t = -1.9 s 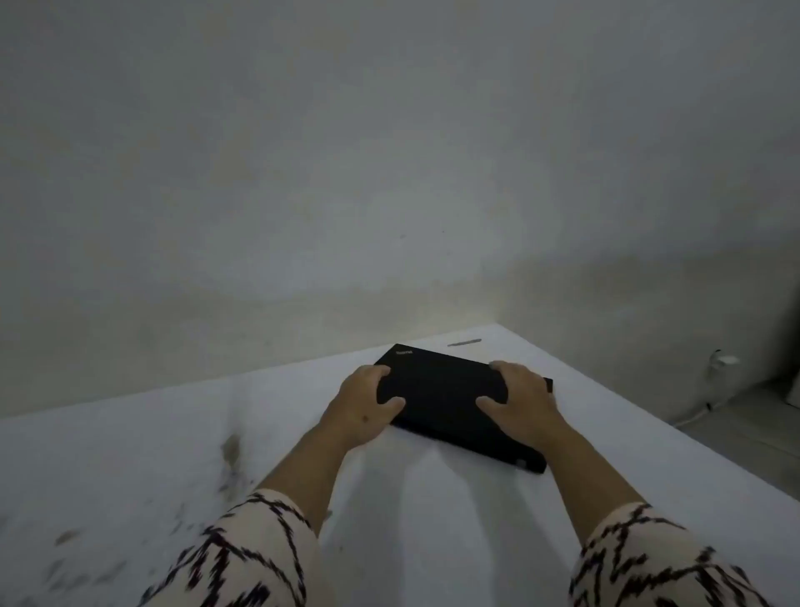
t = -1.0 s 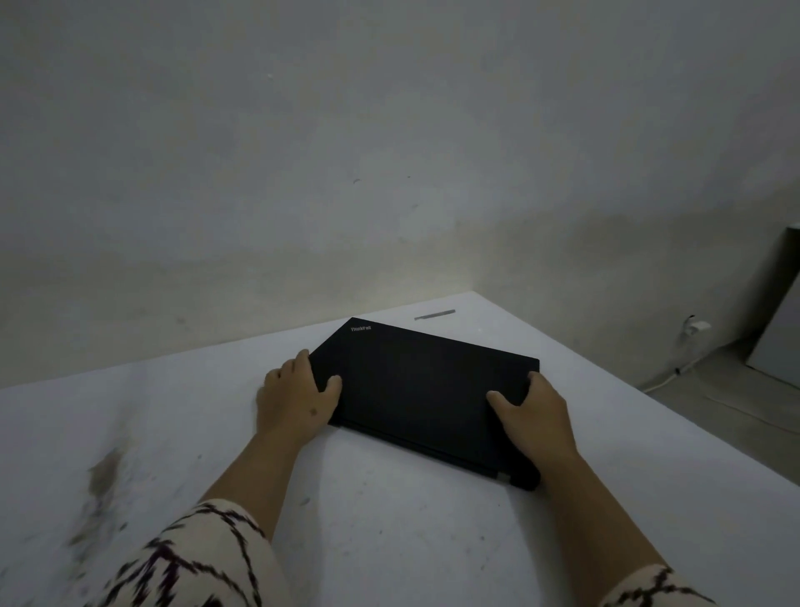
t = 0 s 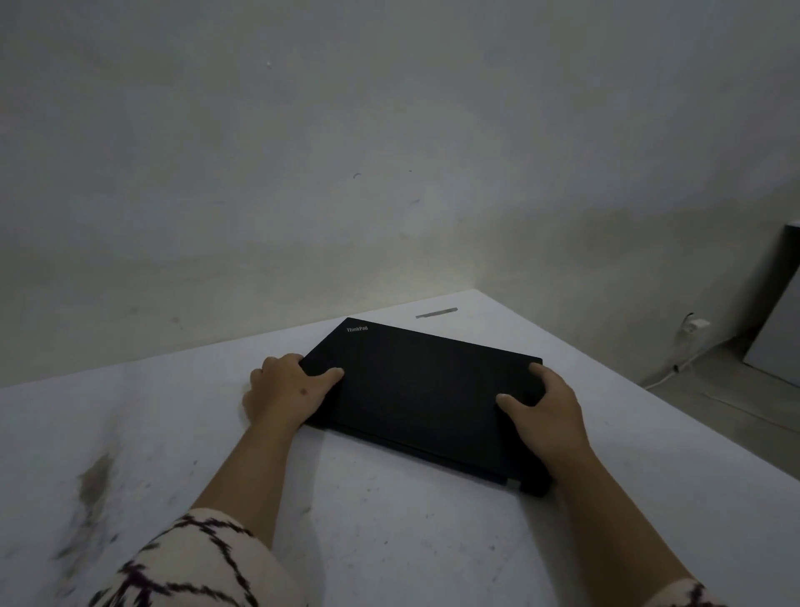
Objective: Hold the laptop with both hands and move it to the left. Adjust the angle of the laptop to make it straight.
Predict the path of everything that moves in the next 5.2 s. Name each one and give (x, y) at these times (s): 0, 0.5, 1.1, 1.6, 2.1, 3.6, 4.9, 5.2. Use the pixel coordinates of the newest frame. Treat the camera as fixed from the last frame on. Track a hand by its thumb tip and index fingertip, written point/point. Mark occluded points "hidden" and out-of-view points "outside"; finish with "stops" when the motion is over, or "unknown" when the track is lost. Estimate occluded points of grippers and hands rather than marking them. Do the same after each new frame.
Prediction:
black ThinkPad laptop: (421, 394) (380, 404) (240, 533) outside outside outside outside outside
left hand: (339, 364)/(310, 372) (282, 366)/(253, 371) (75, 502)/(42, 500) outside outside outside outside outside
right hand: (499, 394)/(531, 362) (481, 413)/(505, 376) (385, 521)/(419, 447) outside/(332, 515) outside/(277, 548) (249, 549)/(277, 557) outside/(266, 588) outside

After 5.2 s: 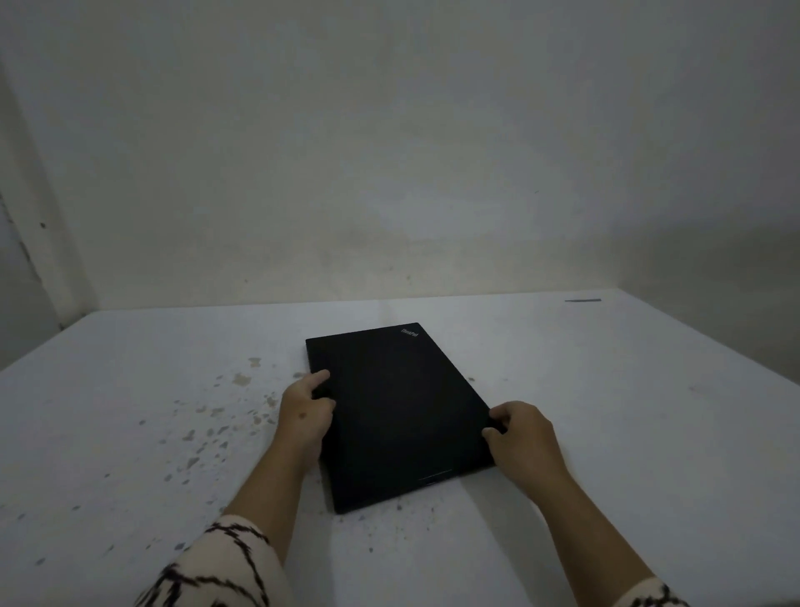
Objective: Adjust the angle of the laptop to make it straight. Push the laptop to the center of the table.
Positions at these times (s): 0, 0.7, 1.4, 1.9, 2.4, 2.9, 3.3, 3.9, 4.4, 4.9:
black ThinkPad laptop: (390, 407) (394, 402) (387, 402) (358, 412) (344, 417) (346, 414) (341, 409) (343, 413) (363, 412) (366, 416)
left hand: (326, 404)/(323, 369) (403, 442)/(328, 393) (379, 482)/(324, 408) (301, 506)/(278, 411) (299, 460)/(237, 411) (319, 453)/(233, 452) (301, 449)/(219, 446) (310, 435)/(233, 427) (299, 401)/(243, 389) (277, 378)/(254, 367)
right hand: (488, 422)/(491, 407) (462, 419)/(482, 434) (442, 411)/(460, 422) (411, 453)/(420, 444) (396, 440)/(408, 429) (417, 388)/(425, 376) (411, 357)/(426, 363) (386, 345)/(409, 344) (429, 357)/(456, 362) (462, 391)/(484, 405)

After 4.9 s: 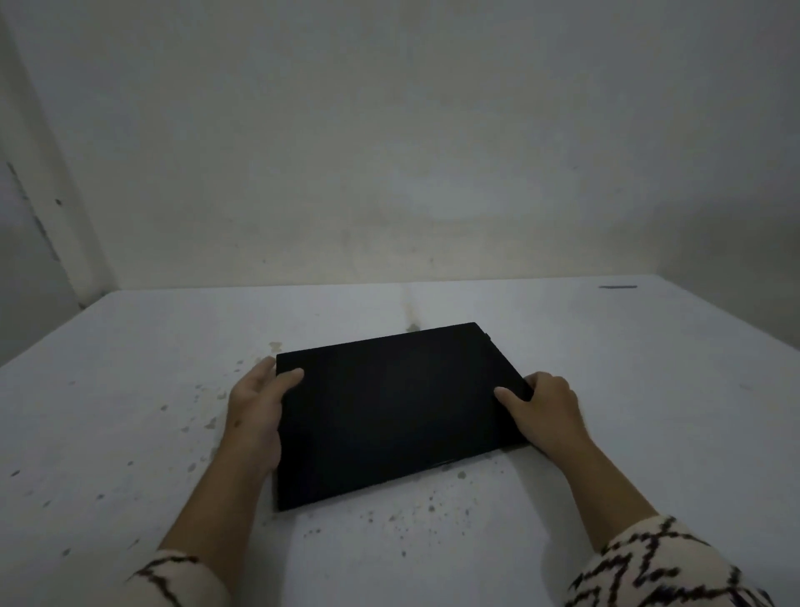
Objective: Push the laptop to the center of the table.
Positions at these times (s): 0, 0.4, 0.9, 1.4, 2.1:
left hand: (302, 368)/(276, 354) (293, 357)/(288, 345) (296, 360)/(288, 348) (320, 379)/(307, 369) (338, 462)/(285, 382)

